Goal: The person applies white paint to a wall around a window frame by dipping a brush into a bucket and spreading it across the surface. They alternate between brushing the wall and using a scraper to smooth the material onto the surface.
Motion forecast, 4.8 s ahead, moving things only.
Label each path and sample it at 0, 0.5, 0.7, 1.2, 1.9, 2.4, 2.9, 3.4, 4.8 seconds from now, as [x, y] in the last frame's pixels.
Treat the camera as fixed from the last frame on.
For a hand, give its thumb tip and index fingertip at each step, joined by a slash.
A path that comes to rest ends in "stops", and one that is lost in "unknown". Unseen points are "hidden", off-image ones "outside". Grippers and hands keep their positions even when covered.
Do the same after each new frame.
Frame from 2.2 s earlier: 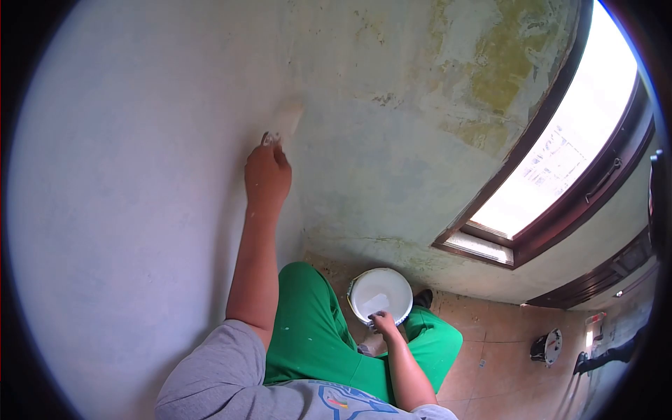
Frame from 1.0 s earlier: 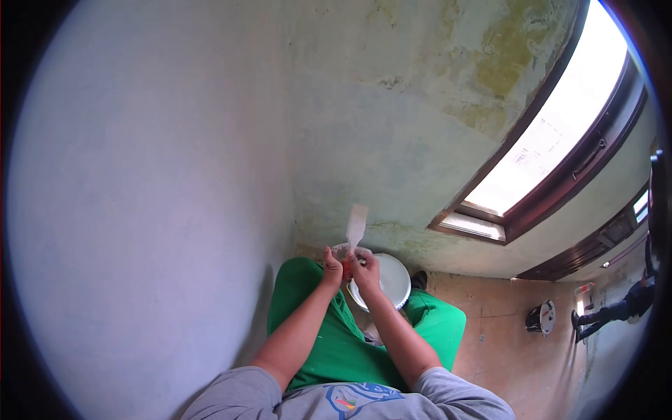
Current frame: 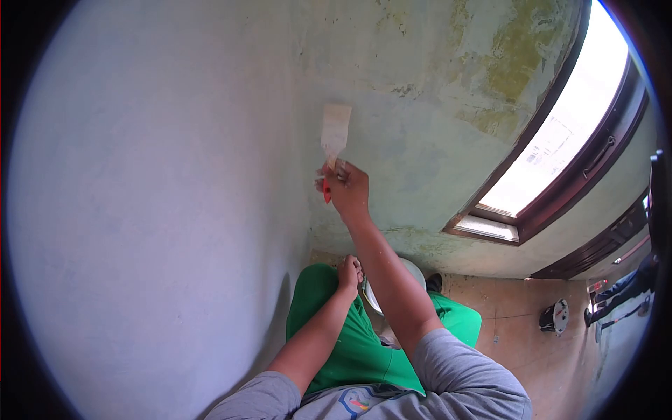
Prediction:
paintbrush with red-tipped handle: [333, 145] [323, 160] [326, 121] [322, 115] [347, 166] [398, 294] [392, 297] [391, 296] [435, 240]
left hand: [356, 256]/[355, 265] [350, 252]/[354, 264] [356, 254]/[356, 266] [356, 254]/[355, 266] [354, 256]/[354, 265] [373, 264]/[372, 268] [376, 263]/[373, 270] [375, 264]/[372, 269] [369, 259]/[370, 263]
right hand: [328, 167]/[324, 170] [315, 178]/[312, 178] [320, 144]/[316, 144] [316, 137]/[312, 140] [347, 191]/[342, 192] [403, 296]/[405, 296] [396, 295]/[399, 295] [395, 291]/[398, 291] [433, 250]/[432, 255]

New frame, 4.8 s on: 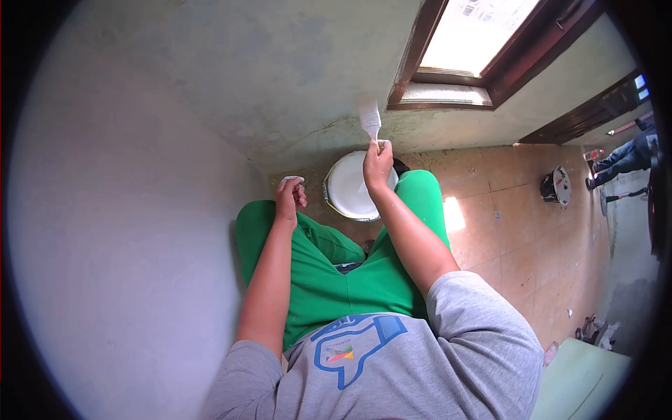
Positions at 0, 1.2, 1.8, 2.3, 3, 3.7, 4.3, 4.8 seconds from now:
paintbrush with red-tipped handle: [373, 126] [352, 134] [334, 142] [343, 105] [341, 108] [363, 184] [368, 199] [363, 197]
small white scraper: [292, 181] [297, 178] [293, 179] [290, 183] [290, 181] [299, 181] [312, 173] [309, 175]
left hand: [296, 177]/[300, 180] [299, 175]/[305, 179] [297, 177]/[301, 181] [295, 180]/[297, 184] [296, 179]/[297, 184] [303, 176]/[307, 181] [317, 171]/[319, 177] [313, 173]/[316, 179]
right hand: [373, 138]/[376, 144] [356, 148]/[354, 150] [341, 160]/[341, 151] [340, 131]/[348, 113] [340, 140]/[342, 118] [371, 186]/[371, 179] [369, 196]/[373, 198] [367, 196]/[370, 196]

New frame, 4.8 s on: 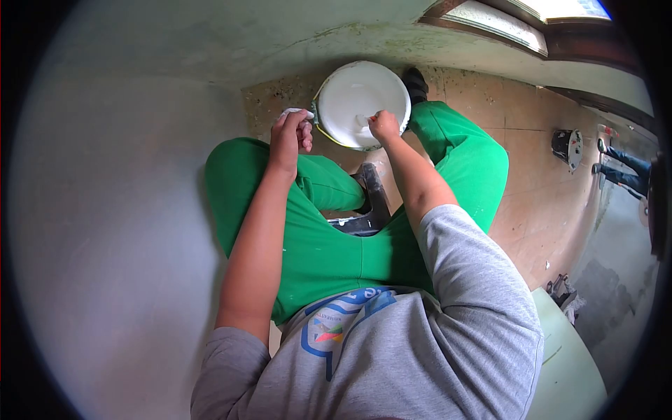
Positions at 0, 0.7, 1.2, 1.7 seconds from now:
paintbrush with red-tipped handle: [366, 122] [375, 122] [396, 80] [427, 48]
small white scraper: [297, 113] [299, 117] [292, 130] [286, 130]
left hand: [303, 111]/[307, 118] [281, 106]/[312, 118] [299, 123]/[304, 132] [293, 125]/[299, 130]
right hand: [371, 120]/[375, 121] [392, 137]/[383, 135] [407, 103]/[402, 99] [423, 72]/[426, 67]

